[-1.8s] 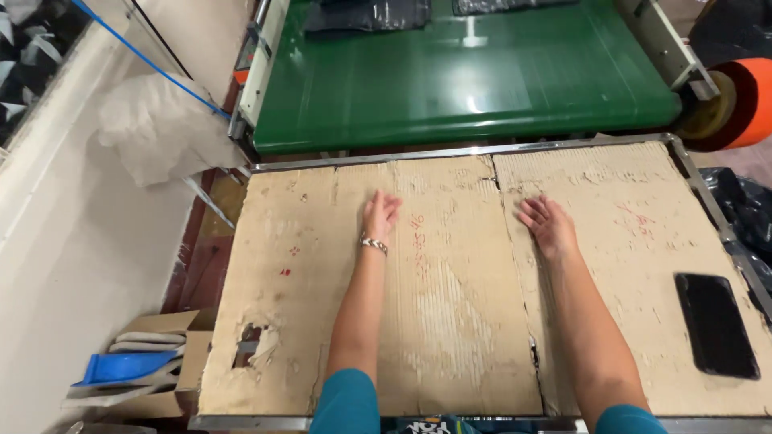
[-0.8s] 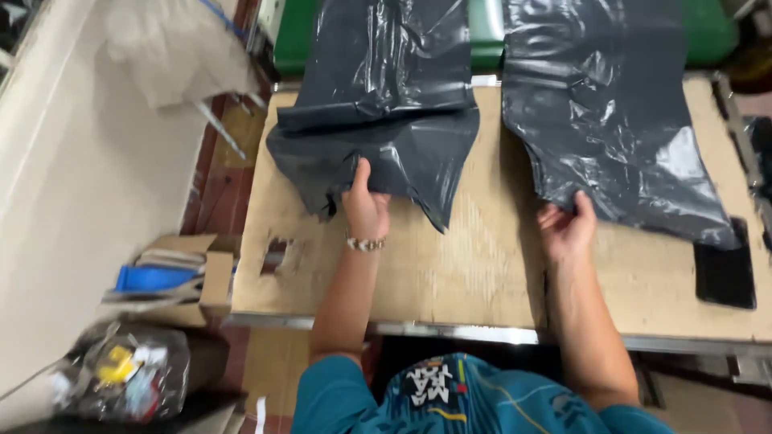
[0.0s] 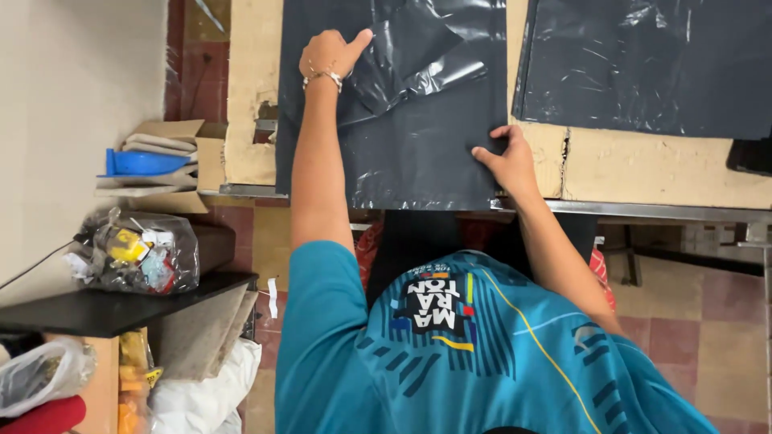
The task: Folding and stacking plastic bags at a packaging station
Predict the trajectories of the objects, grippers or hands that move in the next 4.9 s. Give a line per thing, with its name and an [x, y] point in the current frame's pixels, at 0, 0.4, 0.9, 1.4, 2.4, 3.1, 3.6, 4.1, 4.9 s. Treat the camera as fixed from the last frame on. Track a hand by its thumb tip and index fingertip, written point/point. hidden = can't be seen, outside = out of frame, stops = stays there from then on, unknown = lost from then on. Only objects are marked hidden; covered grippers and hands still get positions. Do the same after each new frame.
black plastic bag bundle: [396, 78] [399, 84] [400, 92] [401, 90] [411, 87] [419, 56] [428, 60] [413, 110] [424, 114]
left hand: [369, 40]/[341, 55] [391, 132]/[389, 139] [415, 207]/[415, 180] [429, 199]/[420, 185] [224, 30]/[224, 16] [335, 154]/[315, 147] [447, 80]/[442, 60] [284, 44]/[336, 46] [357, 189]/[354, 184]
right hand: [475, 150]/[494, 137] [479, 153]/[496, 138] [483, 150]/[498, 139] [471, 140]/[502, 94] [599, 71]/[599, 80] outside outside [519, 115]/[507, 102] [440, 183]/[426, 155]

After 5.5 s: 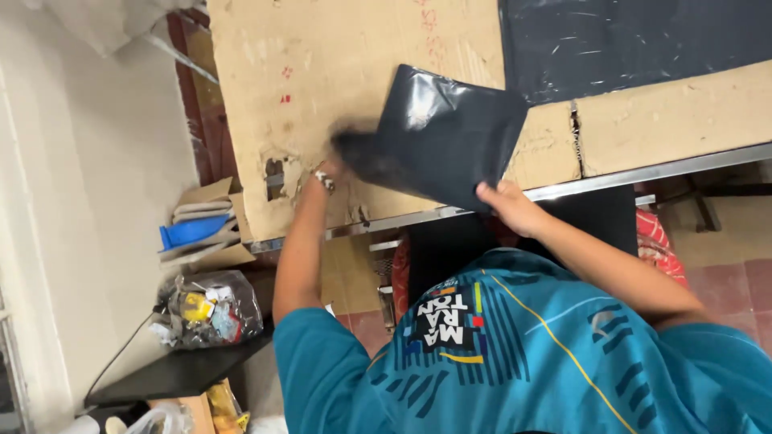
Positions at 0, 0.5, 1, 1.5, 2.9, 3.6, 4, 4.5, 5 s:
black plastic bag bundle: [437, 139] [418, 149] [348, 165] stops
black plastic bag bundle: [639, 42] [639, 42] outside outside [546, 49] [552, 49] [551, 69] [563, 112] [565, 113]
left hand: [378, 135]/[394, 153] [360, 146]/[344, 147] [527, 126]/[542, 82] [576, 126]/[553, 58] [451, 42]/[439, 52] [519, 55]/[504, 31] [517, 65]/[533, 37] [416, 62]/[454, 57] [511, 192]/[502, 192]
right hand: [476, 184]/[470, 194] [528, 160]/[514, 157] outside outside outside outside outside [699, 132]/[692, 131] [578, 197]/[572, 145]

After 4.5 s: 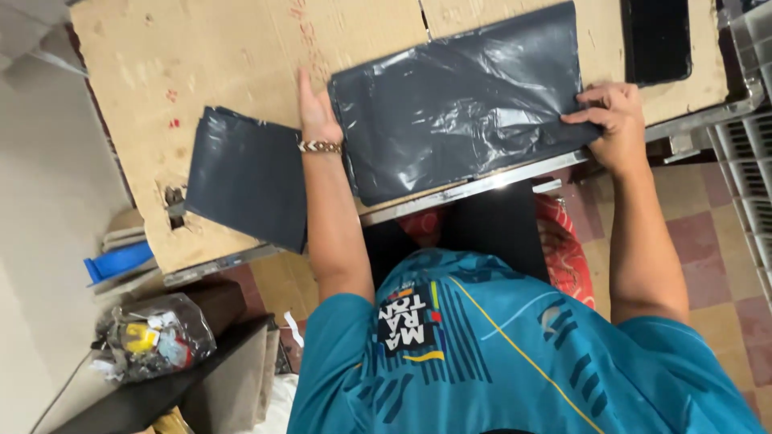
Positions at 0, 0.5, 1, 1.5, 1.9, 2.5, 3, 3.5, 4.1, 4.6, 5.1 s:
black plastic bag bundle: [251, 177] [251, 177] [251, 177] [251, 177] [251, 177] [253, 178] [255, 179] [279, 171] [409, 200] [718, 263] outside
black plastic bag bundle: [458, 106] [456, 112] [498, 124] [541, 101] [544, 127] [221, 203] [201, 204] [252, 179] [455, 225] outside outside
left hand: [301, 68]/[345, 59] [411, 192]/[402, 193] [483, 103]/[483, 117] [482, 67]/[466, 72] [498, 119]/[479, 118] [196, 155]/[184, 163] [250, 155]/[201, 136] [237, 139]/[210, 137] [397, 192]/[387, 142] [760, 219]/[747, 198] outside
right hand: [571, 118]/[564, 118] [474, 189]/[458, 142] [505, 208]/[489, 185] [573, 158]/[566, 159] [558, 173]/[564, 156] [295, 206]/[300, 200] [264, 265]/[245, 232] [282, 261]/[258, 222] [462, 203]/[457, 176] outside unknown

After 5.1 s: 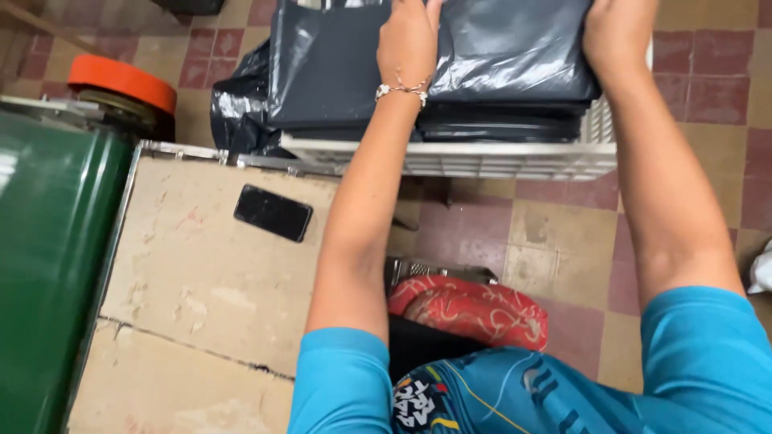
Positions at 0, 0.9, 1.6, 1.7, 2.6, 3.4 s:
left hand: [435, 0]/[418, 9] [443, 59]/[439, 43] outside outside outside outside

